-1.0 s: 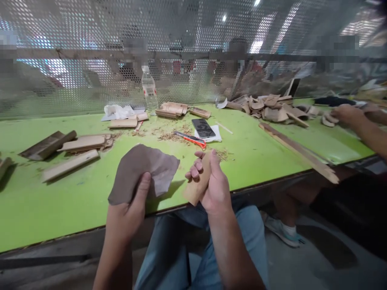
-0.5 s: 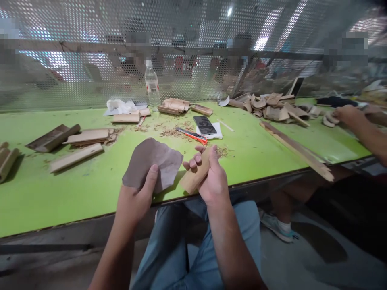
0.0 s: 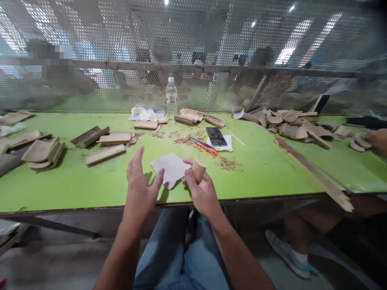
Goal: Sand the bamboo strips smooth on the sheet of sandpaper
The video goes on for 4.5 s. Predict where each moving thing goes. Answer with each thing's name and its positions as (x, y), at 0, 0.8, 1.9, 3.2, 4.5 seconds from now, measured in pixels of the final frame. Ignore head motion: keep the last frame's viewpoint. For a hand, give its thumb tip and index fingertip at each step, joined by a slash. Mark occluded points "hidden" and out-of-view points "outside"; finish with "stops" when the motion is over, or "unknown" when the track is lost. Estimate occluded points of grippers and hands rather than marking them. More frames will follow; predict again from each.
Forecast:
bamboo strip: (198, 172) (188, 160) (182, 166) (184, 165) (180, 157)
left hand: (162, 166)/(146, 146) (175, 166)/(178, 151) (175, 173)/(178, 152) unknown
right hand: (187, 169)/(184, 162) (186, 162)/(182, 153) (182, 168)/(178, 160) (179, 162)/(179, 163) (174, 162)/(174, 155)

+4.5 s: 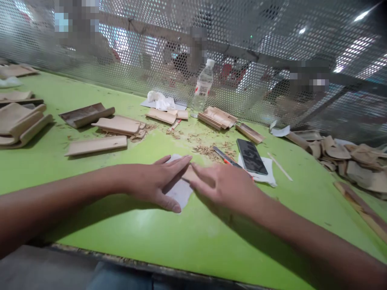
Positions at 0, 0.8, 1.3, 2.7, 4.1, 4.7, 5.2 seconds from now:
bamboo strip: (198, 177) (195, 176) (197, 176) (198, 179) (191, 201) (198, 184) (195, 191)
left hand: (180, 214)/(189, 157) (180, 213)/(185, 150) (180, 213)/(185, 150) (181, 210)/(185, 155) stops
right hand: (189, 183)/(189, 169) (194, 187)/(186, 171) (200, 181)/(189, 167) (191, 181)/(198, 192) (190, 195)/(181, 187) (192, 188)/(185, 182) (191, 191)/(184, 183)

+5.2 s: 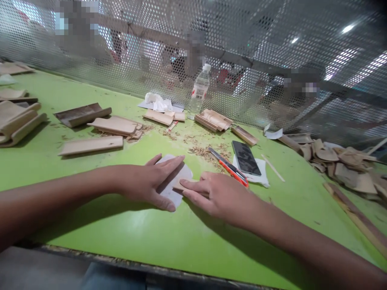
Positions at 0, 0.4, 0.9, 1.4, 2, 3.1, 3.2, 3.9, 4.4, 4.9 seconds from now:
bamboo strip: (191, 191) (192, 190) (192, 192) (192, 192) (188, 195) (187, 201) (188, 201) (194, 189) stops
right hand: (186, 191)/(180, 183) (186, 192)/(178, 184) (185, 193)/(178, 185) (185, 192)/(178, 182) (182, 199)/(177, 184) (179, 203)/(175, 194) (179, 203)/(176, 194) (187, 189)/(184, 183) stops

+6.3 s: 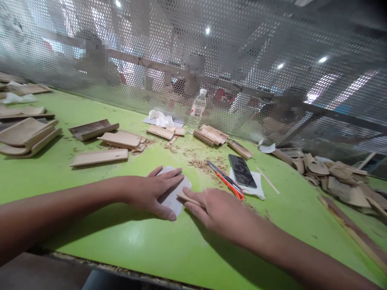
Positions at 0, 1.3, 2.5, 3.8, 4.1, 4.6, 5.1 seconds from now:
bamboo strip: (193, 201) (189, 207) (188, 203) (187, 210) (189, 207) (191, 197) (194, 186)
right hand: (185, 208)/(182, 199) (182, 211)/(178, 201) (182, 203)/(184, 209) (180, 205)/(186, 214) (182, 200)/(186, 208) (183, 197)/(190, 202) (185, 190)/(191, 197)

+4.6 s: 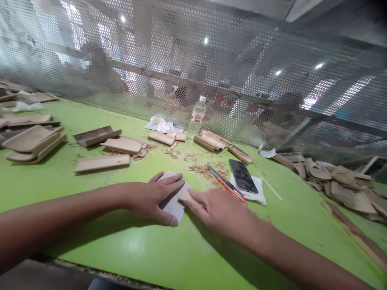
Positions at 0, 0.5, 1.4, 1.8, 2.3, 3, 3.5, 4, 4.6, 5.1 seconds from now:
bamboo strip: (192, 202) (195, 191) (194, 199) (194, 198) (192, 198) (200, 208) (195, 187) (189, 204) (190, 194) (191, 193)
right hand: (184, 202)/(191, 208) (186, 195)/(192, 202) (187, 195)/(189, 206) (186, 196)/(189, 204) (184, 196)/(188, 199) (190, 192)/(206, 224) (191, 184)/(202, 204) (185, 207)/(186, 193) (184, 202)/(186, 188) (182, 203)/(186, 200)

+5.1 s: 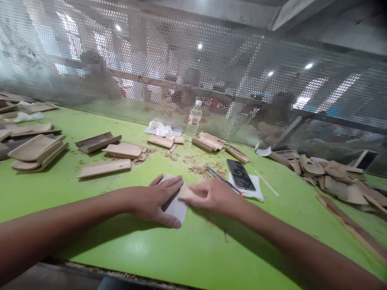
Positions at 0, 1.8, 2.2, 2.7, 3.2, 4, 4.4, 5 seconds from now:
bamboo strip: (193, 194) hidden (190, 204) (190, 205) (189, 215) (193, 206) (192, 209) (194, 205)
left hand: (184, 231)/(186, 183) (183, 232)/(180, 175) (184, 234)/(181, 176) stops

